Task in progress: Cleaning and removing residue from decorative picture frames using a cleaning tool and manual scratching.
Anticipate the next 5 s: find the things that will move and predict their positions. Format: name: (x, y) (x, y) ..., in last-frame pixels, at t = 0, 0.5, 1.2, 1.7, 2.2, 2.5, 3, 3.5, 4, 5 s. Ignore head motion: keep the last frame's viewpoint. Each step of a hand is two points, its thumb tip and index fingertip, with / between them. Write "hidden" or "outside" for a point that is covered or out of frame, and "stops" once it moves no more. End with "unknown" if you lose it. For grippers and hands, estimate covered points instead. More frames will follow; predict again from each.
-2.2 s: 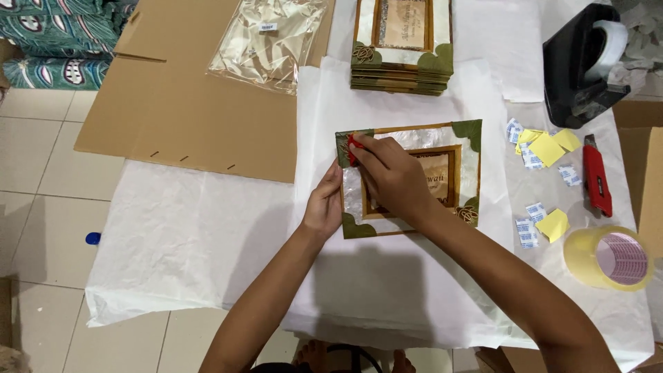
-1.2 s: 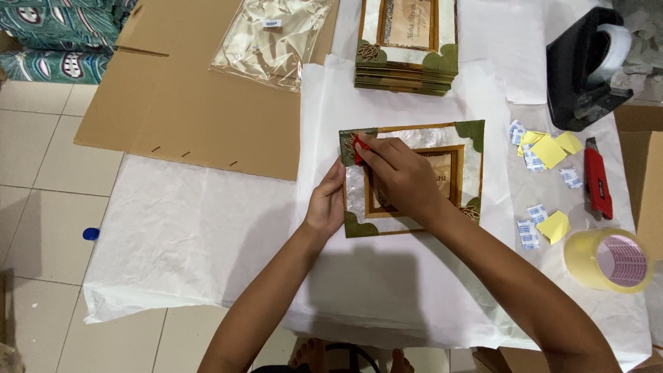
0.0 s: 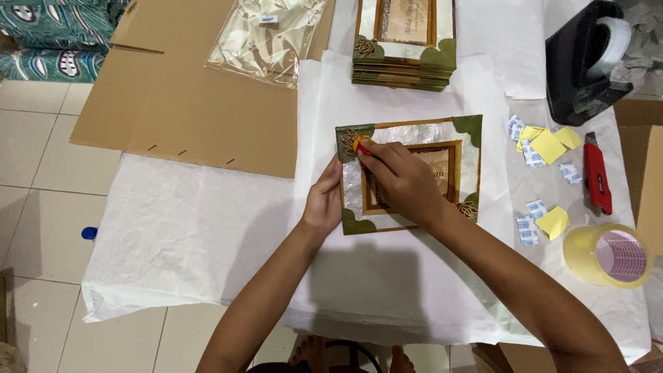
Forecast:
small red multicolored cleaning cloth: (362, 146) (353, 139) (366, 142) (366, 144) (360, 141) (358, 136) (370, 140) (365, 129) (357, 130) (346, 137)
left hand: (344, 161)/(344, 144) (341, 163)/(341, 145) (343, 167)/(341, 147) (354, 177)/(345, 143) (354, 180)/(343, 145) (355, 182)/(346, 145) (351, 182)/(344, 147) stops
right hand: (368, 161)/(361, 156) (361, 154)/(348, 145) (373, 156)/(359, 147) (363, 164)/(352, 153) (373, 143)/(365, 145) (356, 149)/(357, 145) (371, 151)/(364, 149) (356, 151)/(355, 148) (355, 141)/(354, 137) (347, 141)/(342, 132)

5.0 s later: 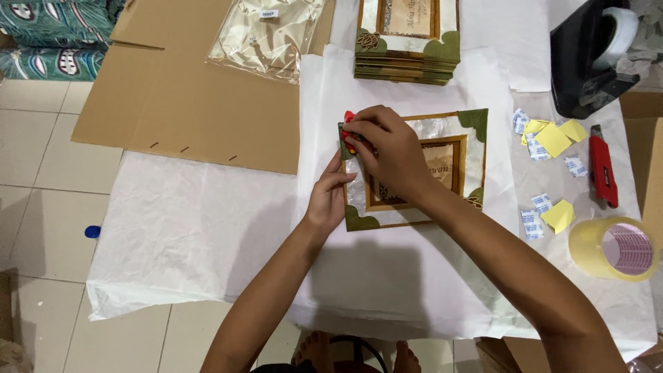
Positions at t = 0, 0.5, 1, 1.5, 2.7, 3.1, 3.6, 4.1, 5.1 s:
small red multicolored cleaning cloth: (350, 132) (366, 135) (356, 131) (371, 137) (362, 133) (383, 143) (368, 145) (366, 141) (354, 137)
right hand: (352, 135)/(346, 127) (363, 144)/(361, 136) (358, 138)/(352, 132) (371, 147)/(367, 140) (368, 147)/(358, 141) (382, 152)/(378, 133) (373, 148)/(365, 144) (373, 142)/(363, 133) (361, 143)/(353, 134)

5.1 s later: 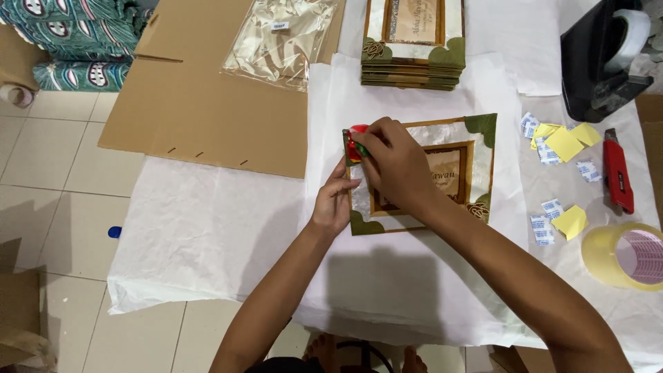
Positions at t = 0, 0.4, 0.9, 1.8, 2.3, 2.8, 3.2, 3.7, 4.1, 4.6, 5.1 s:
right hand: (365, 147)/(356, 139) (377, 154)/(367, 149) (360, 149)/(353, 138) (365, 150)/(361, 141) (375, 153)/(371, 152) (364, 148)/(351, 138) (357, 153)/(347, 141) (375, 153)/(365, 150) (365, 149)/(361, 147) (366, 154)/(360, 148) (368, 153)/(357, 145)

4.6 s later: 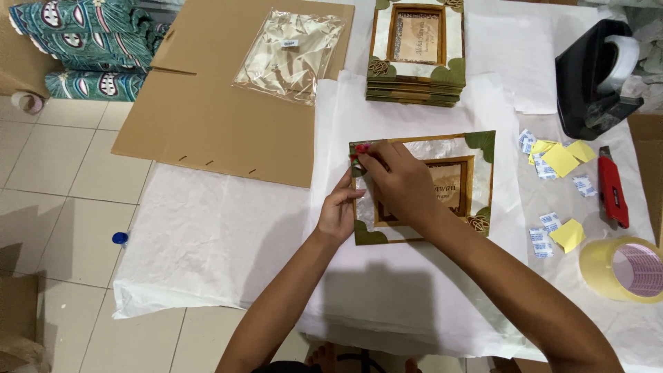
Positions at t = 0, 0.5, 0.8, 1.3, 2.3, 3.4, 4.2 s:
right hand: (370, 164)/(365, 158) (373, 163)/(363, 155) (374, 172)/(367, 166) (372, 163)/(366, 162) (372, 161)/(363, 158) (370, 171)/(361, 165) (366, 178)/(355, 165)

